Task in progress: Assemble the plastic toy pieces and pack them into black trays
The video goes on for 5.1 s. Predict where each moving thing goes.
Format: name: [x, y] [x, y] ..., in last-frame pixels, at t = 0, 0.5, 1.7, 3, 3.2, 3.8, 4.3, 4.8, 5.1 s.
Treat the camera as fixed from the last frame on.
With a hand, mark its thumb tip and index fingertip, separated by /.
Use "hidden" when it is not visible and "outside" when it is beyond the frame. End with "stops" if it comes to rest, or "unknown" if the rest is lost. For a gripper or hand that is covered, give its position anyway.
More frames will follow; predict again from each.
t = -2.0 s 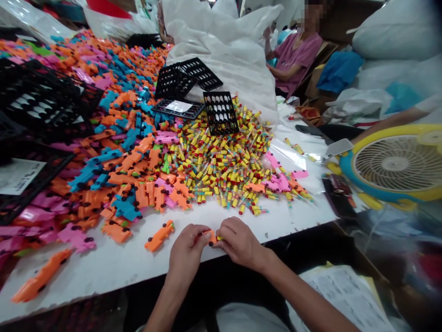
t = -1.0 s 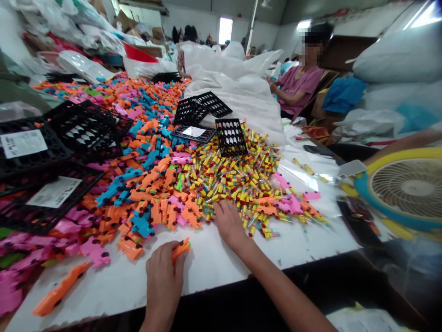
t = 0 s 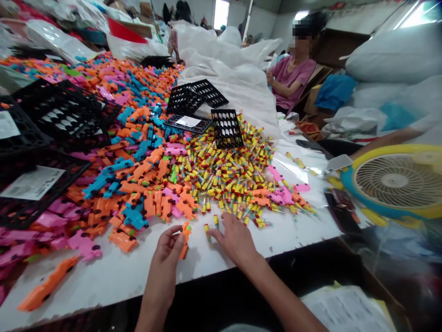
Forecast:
orange toy car: [185, 240] [176, 244] [203, 242] [206, 258] [208, 263] [239, 206] stops
orange toy car: [185, 209] [185, 209] [185, 209] [185, 209] [185, 209] [184, 213] [189, 229] [196, 237] [199, 243]
yellow and red plastic pieces: [216, 221] [210, 243] [215, 257] [215, 260] hidden hidden hidden hidden hidden
left hand: [185, 237]/[181, 229] [176, 236]/[184, 234] [208, 246]/[205, 239] [206, 254]/[209, 258] [208, 256]/[210, 263] [183, 212]/[175, 209] [186, 236]/[187, 230] [190, 242]/[191, 237] [191, 247]/[192, 242]
right hand: [212, 230]/[221, 220] [201, 248]/[199, 231] [209, 256]/[208, 255] [211, 266]/[212, 260] [210, 272]/[215, 269] [218, 218]/[213, 212] [210, 230]/[208, 229] [214, 238]/[207, 230] [215, 240]/[209, 235]

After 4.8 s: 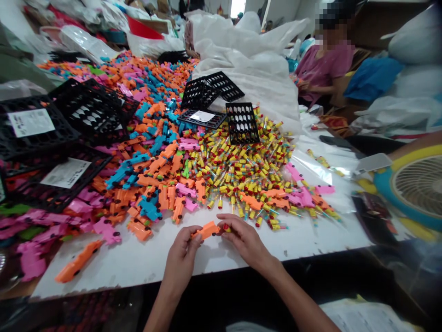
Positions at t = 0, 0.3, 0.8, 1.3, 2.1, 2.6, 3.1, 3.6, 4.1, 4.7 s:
orange toy car: [207, 231] [209, 236] [214, 243] [221, 240] [272, 194] [272, 194] [272, 194] [272, 194] [272, 194] hidden
orange toy car: [179, 210] [179, 210] [179, 210] [179, 210] [179, 210] [173, 237] [188, 248] [204, 251] [210, 265] [264, 197]
pink toy car: [190, 205] [190, 205] [190, 205] [190, 205] [190, 205] [190, 205] [190, 205] [190, 205] [190, 205] [201, 224]
yellow and red plastic piece: [225, 228] [227, 230] [226, 242] [236, 240] hidden hidden hidden hidden hidden hidden
yellow and red plastic piece: hidden hidden hidden hidden [208, 218] [217, 219] [216, 234] [216, 241] [221, 262] hidden
left hand: [201, 235]/[202, 230] [202, 239]/[203, 235] [204, 242]/[206, 242] [212, 236]/[213, 234] [189, 219]/[194, 207] [187, 229]/[181, 221] [201, 246]/[202, 234] [207, 249]/[210, 240] [215, 268]/[217, 264] [198, 226]/[206, 217]
right hand: [225, 233]/[218, 224] [226, 235]/[220, 229] [222, 252]/[220, 244] [230, 248]/[229, 239] [216, 218]/[211, 215] [210, 223]/[209, 222] [211, 239]/[208, 234] [219, 241]/[211, 239] [217, 270]/[220, 267] [246, 224]/[244, 210]

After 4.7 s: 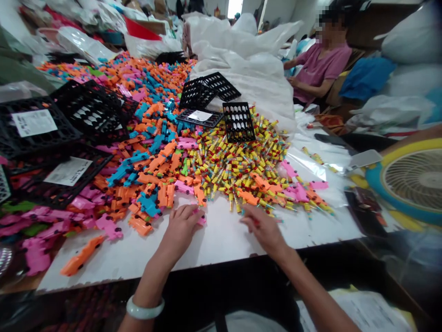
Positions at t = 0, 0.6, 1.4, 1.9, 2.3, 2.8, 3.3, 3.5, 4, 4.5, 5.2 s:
pink toy car: [200, 219] [205, 227] [205, 237] [207, 246] [206, 253] [206, 247] [204, 250] [203, 247] [209, 249] [214, 245] [243, 186]
orange toy car: [200, 196] [200, 196] [200, 196] [200, 196] [200, 196] [200, 196] [200, 196] [200, 196] [200, 196] [200, 196] [185, 204]
yellow and red plastic piece: [253, 220] [215, 230] [214, 235] [214, 237] [214, 239] [214, 241] [215, 243] [214, 239] [219, 243] [224, 243] hidden
left hand: [197, 221]/[204, 213] [204, 229]/[207, 226] [203, 239]/[206, 238] [205, 240]/[207, 247] [208, 241]/[205, 257] [208, 235]/[205, 251] [209, 234]/[204, 253] [209, 233]/[204, 252] [212, 236]/[209, 253] [212, 233]/[212, 245] [193, 205]/[187, 199]
right hand: [242, 218]/[240, 205] [216, 235]/[210, 229] [215, 240]/[205, 234] [214, 253]/[212, 247] [212, 253]/[217, 251] [210, 250]/[217, 245] [210, 260]/[217, 244] [209, 254]/[217, 244] [214, 253]/[219, 247] [225, 243]/[225, 240] [216, 198]/[212, 196]

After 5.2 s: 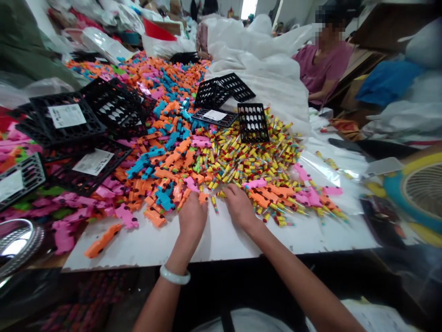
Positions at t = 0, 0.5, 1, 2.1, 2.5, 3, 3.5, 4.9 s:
orange toy car: [203, 197] [197, 208] [199, 214] [220, 219] [219, 222] [220, 223] [220, 226] hidden
yellow and red plastic piece: [221, 194] [219, 193] [221, 204] [233, 218] [226, 222] [230, 223] [228, 226] hidden
left hand: [205, 200]/[199, 195] [200, 211]/[198, 206] [201, 217]/[200, 213] [221, 223]/[221, 220] [220, 224]/[220, 223] [220, 224]/[219, 227] [221, 226]/[221, 229] [186, 209]/[182, 204]
right hand: [228, 195]/[224, 193] [223, 199]/[222, 197] [216, 211]/[218, 206] [228, 224]/[224, 217] [226, 225]/[221, 221] [226, 231]/[225, 222] [227, 231]/[227, 227] [263, 189]/[261, 180]

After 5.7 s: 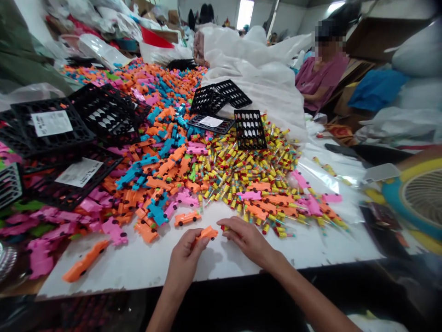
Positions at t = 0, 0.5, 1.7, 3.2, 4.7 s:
orange toy car: [187, 219] [187, 219] [195, 220] [208, 235] [220, 252]
left hand: [208, 236]/[209, 234] [213, 240]/[214, 241] [187, 223]/[189, 216] [204, 240]/[206, 234] [215, 247]/[215, 250]
right hand: [225, 232]/[218, 225] [225, 238]/[219, 234] [262, 207]/[254, 196] [216, 243]/[213, 228] [218, 257]/[220, 258]

